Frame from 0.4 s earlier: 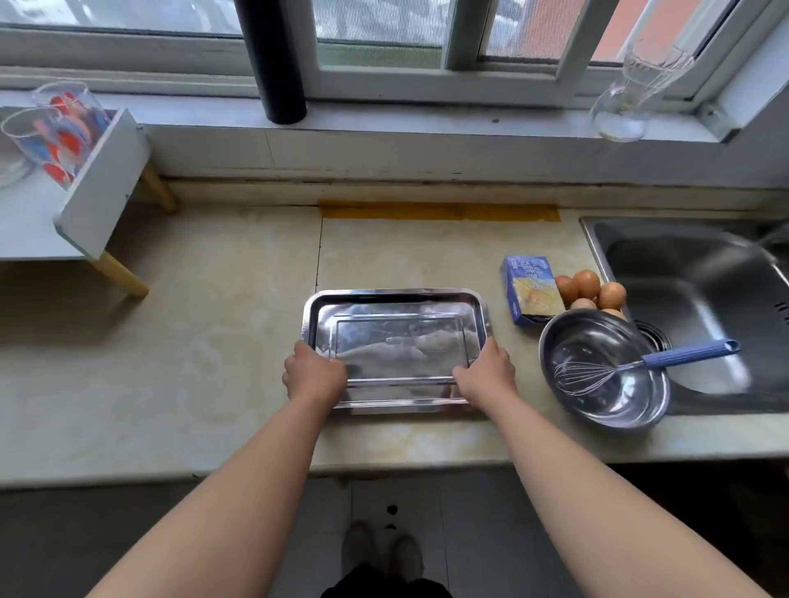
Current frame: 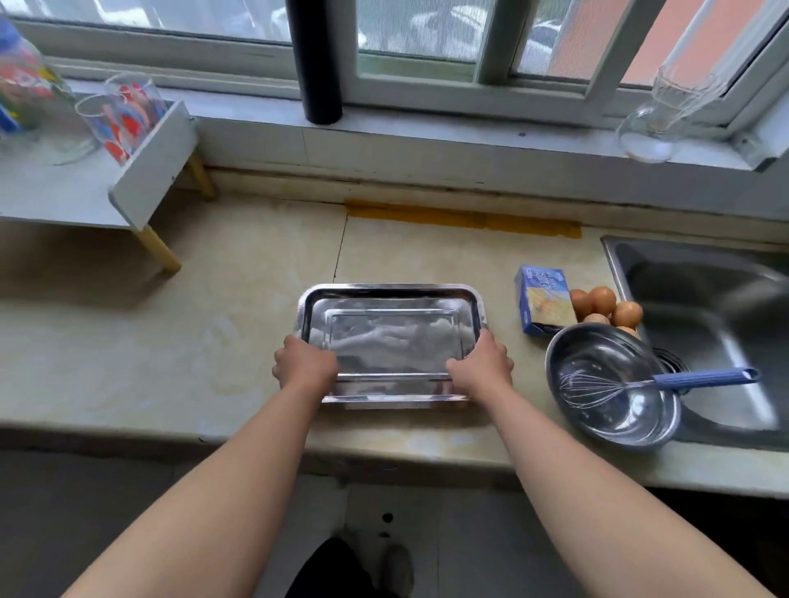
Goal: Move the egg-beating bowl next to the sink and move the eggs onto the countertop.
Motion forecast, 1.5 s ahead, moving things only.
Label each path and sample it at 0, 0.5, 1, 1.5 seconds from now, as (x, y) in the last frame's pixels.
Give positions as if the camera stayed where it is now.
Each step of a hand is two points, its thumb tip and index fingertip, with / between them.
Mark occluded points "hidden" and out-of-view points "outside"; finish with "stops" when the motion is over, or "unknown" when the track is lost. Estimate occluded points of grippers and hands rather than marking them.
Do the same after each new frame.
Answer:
rectangular stainless steel tray: (391, 344) (315, 338) (278, 339) (274, 340)
left hand: (316, 359)/(298, 349) (234, 356)/(216, 347) (201, 348)/(193, 337) (197, 345)/(188, 340)
right hand: (454, 362)/(478, 340) (381, 352)/(406, 327) (339, 359)/(368, 334) (333, 364)/(365, 345)

